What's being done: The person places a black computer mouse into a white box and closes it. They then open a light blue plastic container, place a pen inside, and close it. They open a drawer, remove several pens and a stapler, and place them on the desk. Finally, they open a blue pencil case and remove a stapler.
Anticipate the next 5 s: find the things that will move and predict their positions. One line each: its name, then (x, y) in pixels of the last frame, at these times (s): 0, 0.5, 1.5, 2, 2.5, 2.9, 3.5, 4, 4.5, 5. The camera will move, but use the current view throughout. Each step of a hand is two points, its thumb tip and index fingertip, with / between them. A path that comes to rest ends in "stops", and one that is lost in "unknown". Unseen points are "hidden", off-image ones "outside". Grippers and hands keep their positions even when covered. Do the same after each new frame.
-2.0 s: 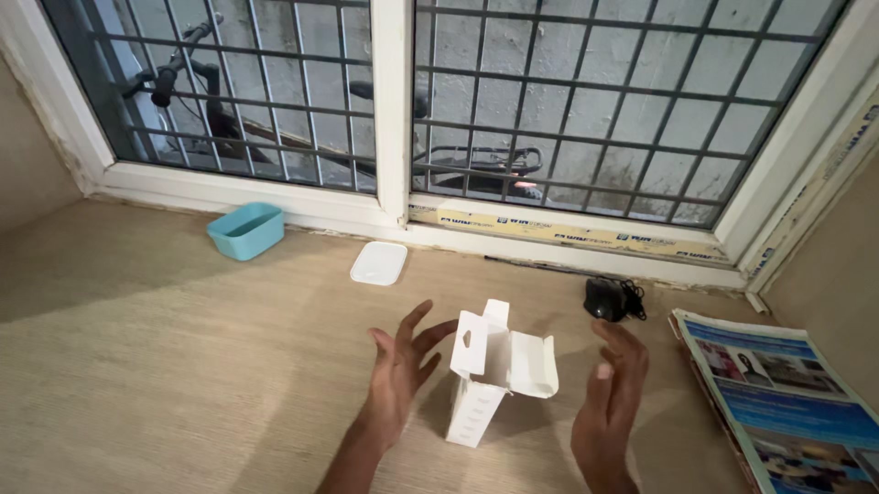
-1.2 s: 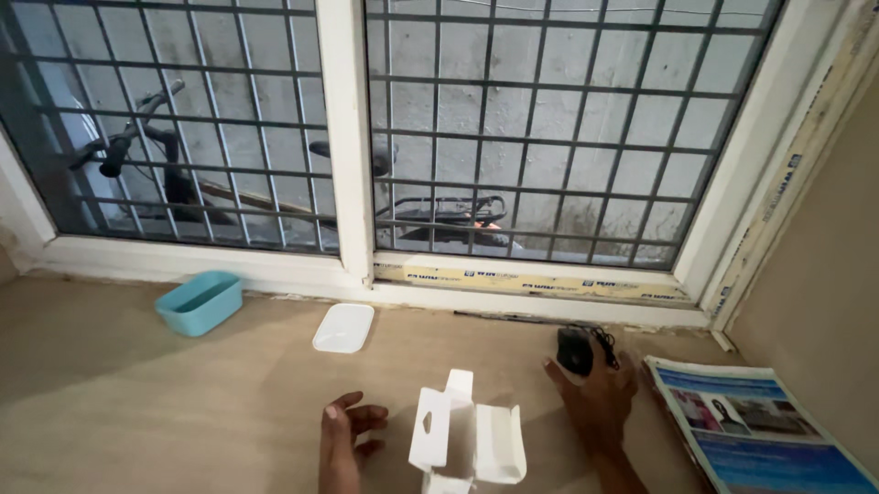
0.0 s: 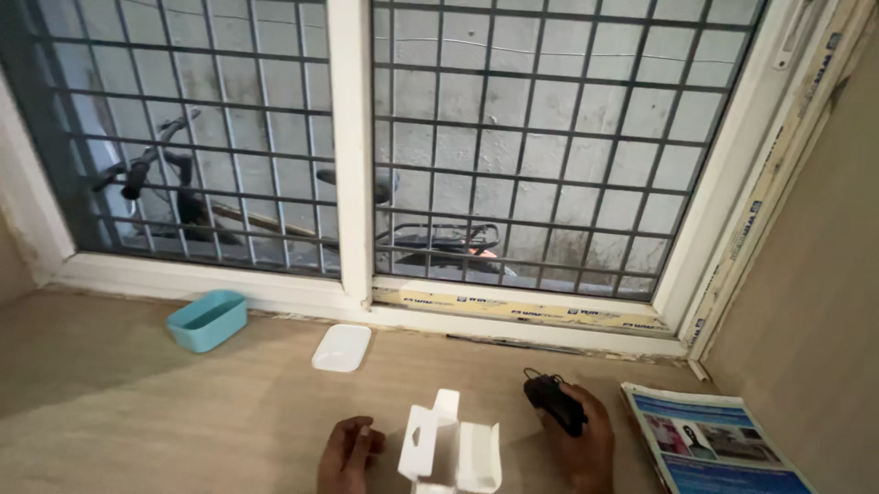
black computer mouse: (555, 403) (563, 438) (564, 437) (523, 444) (507, 485) outside (491, 491) (485, 493) stops
white cardboard mouse box: (442, 458) (442, 458) (439, 473) outside outside outside outside outside stops
left hand: (366, 428)/(370, 421) (357, 427)/(367, 420) (421, 435)/(418, 434) (450, 454)/(447, 453) (461, 469)/(457, 467) (471, 479)/(460, 473) (466, 477)/(459, 470) (467, 485)/(462, 475) (463, 471)/(460, 456) (457, 476)/(456, 432)
right hand: (544, 413)/(566, 387) (553, 446)/(591, 421) (570, 451)/(595, 398) (512, 462)/(525, 375) outside/(489, 425) outside/(477, 449) outside/(484, 459) outside (556, 454)/(533, 428) (515, 488)/(493, 476)

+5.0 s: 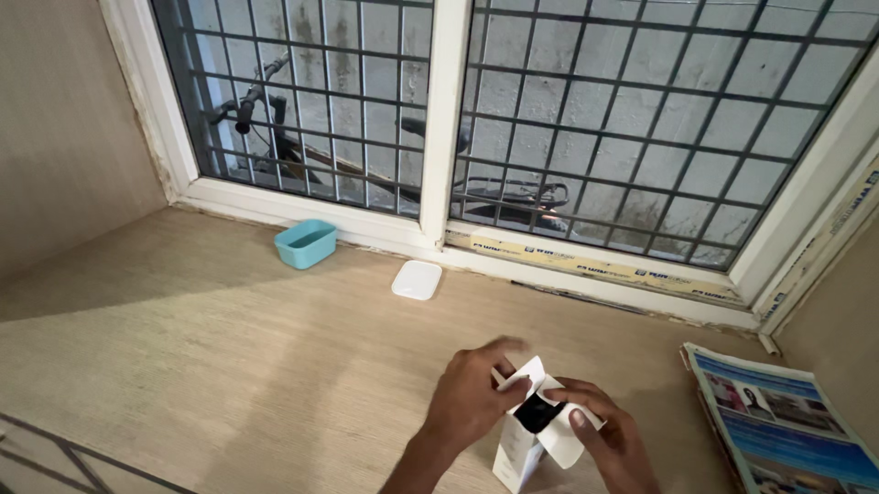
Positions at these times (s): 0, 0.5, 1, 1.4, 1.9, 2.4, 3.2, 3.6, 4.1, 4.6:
left hand: (524, 387)/(525, 353) (526, 431)/(509, 379) (524, 414)/(527, 387) (520, 415)/(519, 382) (509, 405)/(505, 375) (515, 402)/(532, 396) (512, 403)/(532, 392) (527, 409)/(534, 381) (523, 402)/(524, 386) (510, 399)/(515, 361)
right hand: (571, 410)/(550, 400) (579, 389)/(560, 396) (590, 425)/(575, 383) (569, 411)/(582, 372) (555, 412)/(550, 391) (562, 406)/(577, 377) (574, 408)/(552, 393) (562, 408)/(554, 401) (547, 404)/(547, 392) (571, 401)/(540, 390)

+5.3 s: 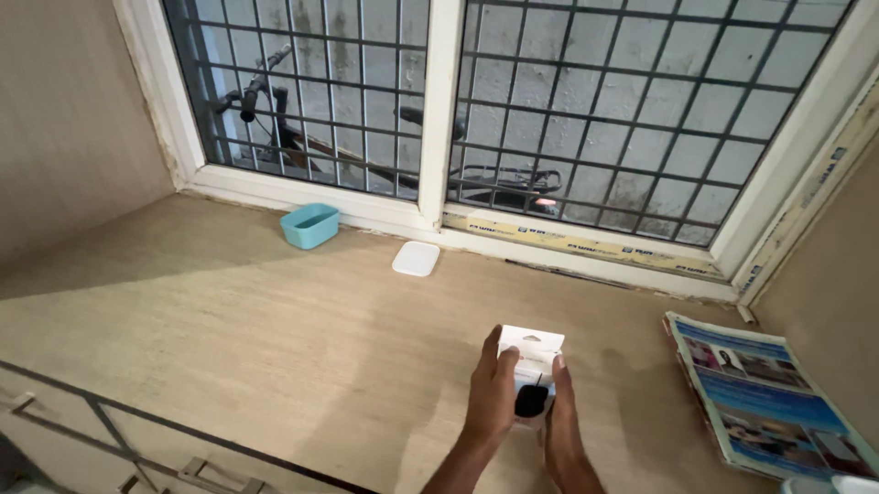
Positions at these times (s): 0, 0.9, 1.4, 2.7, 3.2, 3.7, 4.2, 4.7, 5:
white cardboard mouse box: (530, 380) (526, 381) (527, 379) (533, 384) (528, 373) (548, 376) (542, 344) (480, 281) (463, 261)
left hand: (511, 347)/(501, 327) (498, 348)/(517, 338) (504, 348)/(509, 338) (528, 348)/(531, 346) (482, 330)/(499, 325) (478, 364)/(453, 340) (466, 365)/(455, 337) (448, 357)/(446, 331) (453, 346)/(446, 312)
right hand: (564, 364)/(529, 360) (552, 352)/(532, 356) (550, 353)/(537, 343) (556, 354)/(558, 355) (536, 379)/(552, 352) (558, 377)/(578, 343) (548, 367)/(553, 332) (489, 311)/(487, 285) (469, 291)/(469, 272)

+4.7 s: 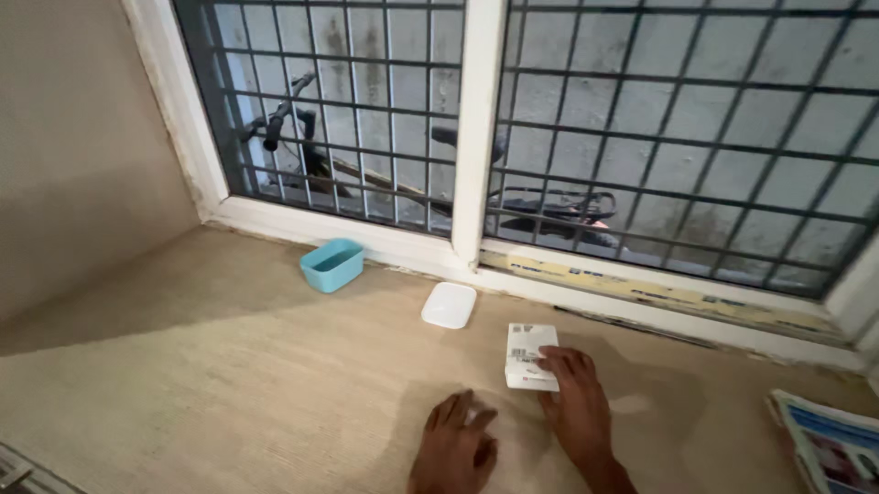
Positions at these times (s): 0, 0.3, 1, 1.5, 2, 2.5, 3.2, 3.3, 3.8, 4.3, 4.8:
white cardboard mouse box: (532, 357) (511, 325) (510, 314) stops
black pencil: (599, 317) (599, 317) (599, 317) (603, 327) (603, 350) (581, 420) (543, 459) stops
left hand: (492, 448)/(490, 414) (498, 431)/(490, 386) (497, 432)/(485, 389) (494, 440)/(484, 392) (498, 429)/(486, 386) (503, 418)/(489, 381) (501, 423)/(487, 378) (500, 421)/(488, 377) (497, 432)/(487, 380) stops
right hand: (544, 393)/(541, 362) (518, 360)/(517, 337) (548, 340)/(557, 327) (583, 334)/(584, 322) (589, 342)/(595, 355) (586, 440)/(595, 426) (572, 453)/(577, 457) (585, 428)/(589, 430) (633, 347)/(634, 331) (635, 342)/(630, 332) (640, 331)/(634, 328)

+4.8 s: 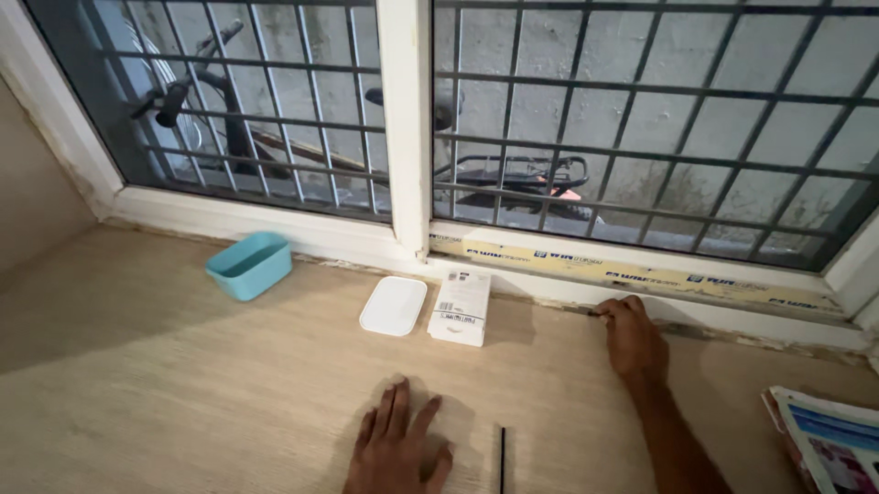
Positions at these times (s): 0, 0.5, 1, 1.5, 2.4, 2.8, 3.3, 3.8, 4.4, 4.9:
black pencil: (643, 320) (582, 365) (541, 466) outside outside stops
small blue container with white lid: hidden hidden hidden outside outside outside outside (734, 445) (651, 465) outside
left hand: (444, 451)/(432, 397) (442, 448)/(427, 398) (457, 457)/(446, 419) outside outside outside outside outside outside/(638, 479) outside
right hand: (606, 318)/(600, 314) (559, 384)/(547, 374) outside outside outside outside outside outside outside outside

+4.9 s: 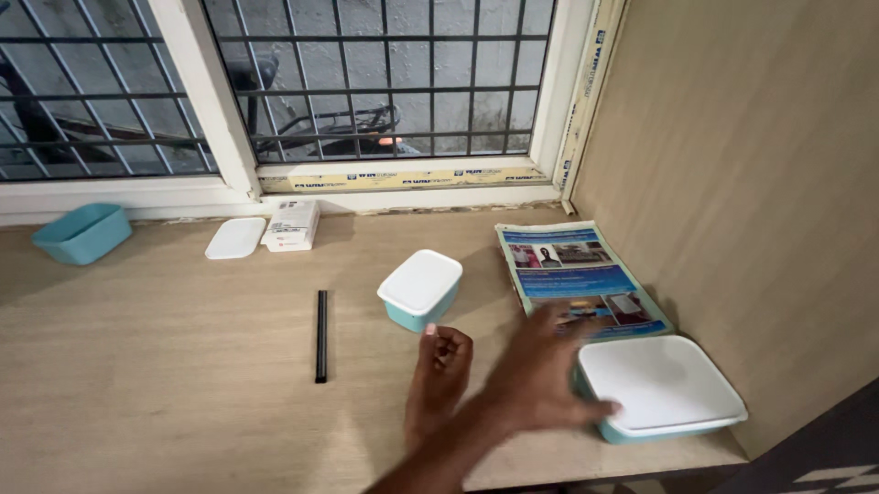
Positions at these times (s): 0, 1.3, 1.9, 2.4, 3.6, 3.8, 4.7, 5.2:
large light blue container: (657, 395) (292, 359) (207, 402) (230, 400) (236, 415) (233, 417) (253, 418) (222, 417)
large white plastic lid: (659, 383) (286, 347) (199, 393) (223, 386) (226, 394) (226, 394) (229, 383) (146, 384)
left hand: (612, 414)/(591, 322) (326, 410)/(265, 319) (258, 436)/(175, 387) (273, 431)/(222, 389) (286, 419)/(234, 407) (287, 420)/(233, 399) (288, 396)/(234, 380) (147, 364)/(185, 367)
right hand: (429, 335)/(434, 338) (403, 332)/(414, 323) (302, 378)/(295, 364) (291, 383)/(294, 368) (295, 379)/(301, 383) (290, 384)/(296, 368) (309, 383)/(314, 384) (297, 386)/(305, 364)

